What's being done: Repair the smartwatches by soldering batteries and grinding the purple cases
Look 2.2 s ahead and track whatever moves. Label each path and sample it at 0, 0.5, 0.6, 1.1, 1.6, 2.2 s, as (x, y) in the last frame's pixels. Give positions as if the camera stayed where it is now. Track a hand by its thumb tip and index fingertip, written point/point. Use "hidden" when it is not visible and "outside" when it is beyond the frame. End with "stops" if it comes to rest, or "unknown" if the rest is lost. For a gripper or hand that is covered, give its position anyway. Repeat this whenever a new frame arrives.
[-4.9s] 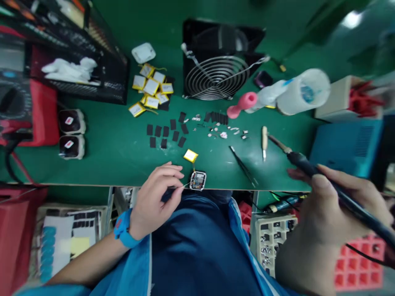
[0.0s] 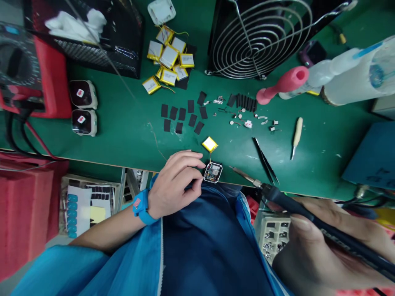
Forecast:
soldering iron: (277, 225) (278, 227) (275, 227) (274, 226) (331, 197) (380, 158)
left hand: (198, 176)/(202, 183) (199, 174)/(205, 181) (199, 174)/(204, 181) (200, 173)/(205, 179) (197, 168)/(201, 173) (193, 161)/(195, 167)

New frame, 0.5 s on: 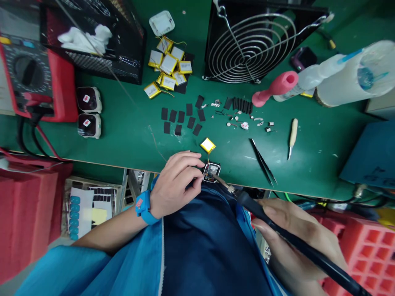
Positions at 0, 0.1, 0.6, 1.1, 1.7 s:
soldering iron: (275, 225) (271, 225) (271, 225) (324, 194) (371, 156)
left hand: (198, 175)/(203, 181) (198, 174)/(203, 181) (199, 174)/(203, 179) (195, 168)/(199, 173) (192, 161)/(194, 168)
right hand: (251, 216)/(251, 210) (245, 218)/(248, 211) (245, 215)/(248, 209) (303, 190)/(315, 184) (336, 154)/(372, 135)

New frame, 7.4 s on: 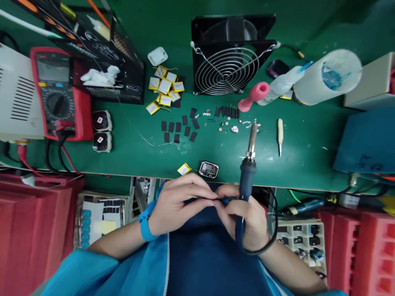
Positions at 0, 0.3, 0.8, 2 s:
soldering iron: (246, 185) (272, 174) (252, 180) (227, 176)
black tweezers: (187, 160) (160, 160) (172, 168) (177, 175)
left hand: (211, 198)/(214, 193) (173, 159)/(177, 156) (195, 171)/(194, 169) (196, 174)/(198, 177)
right hand: (221, 199)/(229, 213) (235, 187)/(246, 195) (226, 191)/(233, 200) (211, 192)/(211, 197)

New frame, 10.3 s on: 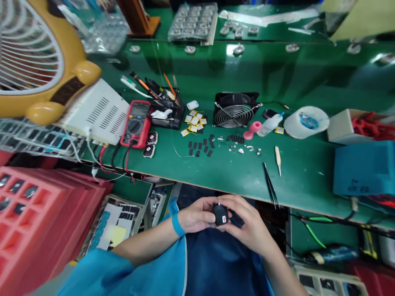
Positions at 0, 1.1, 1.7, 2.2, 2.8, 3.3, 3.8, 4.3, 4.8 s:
smartwatch body: (220, 215) (205, 165) (205, 165) (206, 163) (206, 165) (207, 165) (206, 166) (207, 169) (208, 169)
black tweezers: (271, 186) (269, 182) (278, 173) (271, 170) stops
left hand: (216, 222)/(226, 209) (205, 169)/(204, 156) (206, 170)/(205, 156) (206, 167)/(205, 154) (206, 171)/(206, 157) (208, 171)/(208, 157) (208, 172)/(208, 158) (207, 176)/(208, 161) (207, 176)/(209, 162)
right hand: (215, 226)/(214, 204) (261, 184)/(261, 180) (276, 167)/(274, 174) (270, 170)/(268, 161) (267, 172)/(270, 165) (268, 172)/(270, 161) (263, 173)/(268, 161) (263, 176)/(266, 165) (265, 175)/(267, 166)

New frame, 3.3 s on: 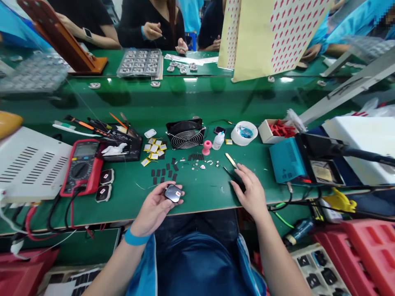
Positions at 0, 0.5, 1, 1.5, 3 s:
right hand: (232, 182)/(231, 172) (229, 184)/(230, 172) (229, 187)/(230, 176) (230, 185)/(230, 176) (233, 184)/(236, 190)

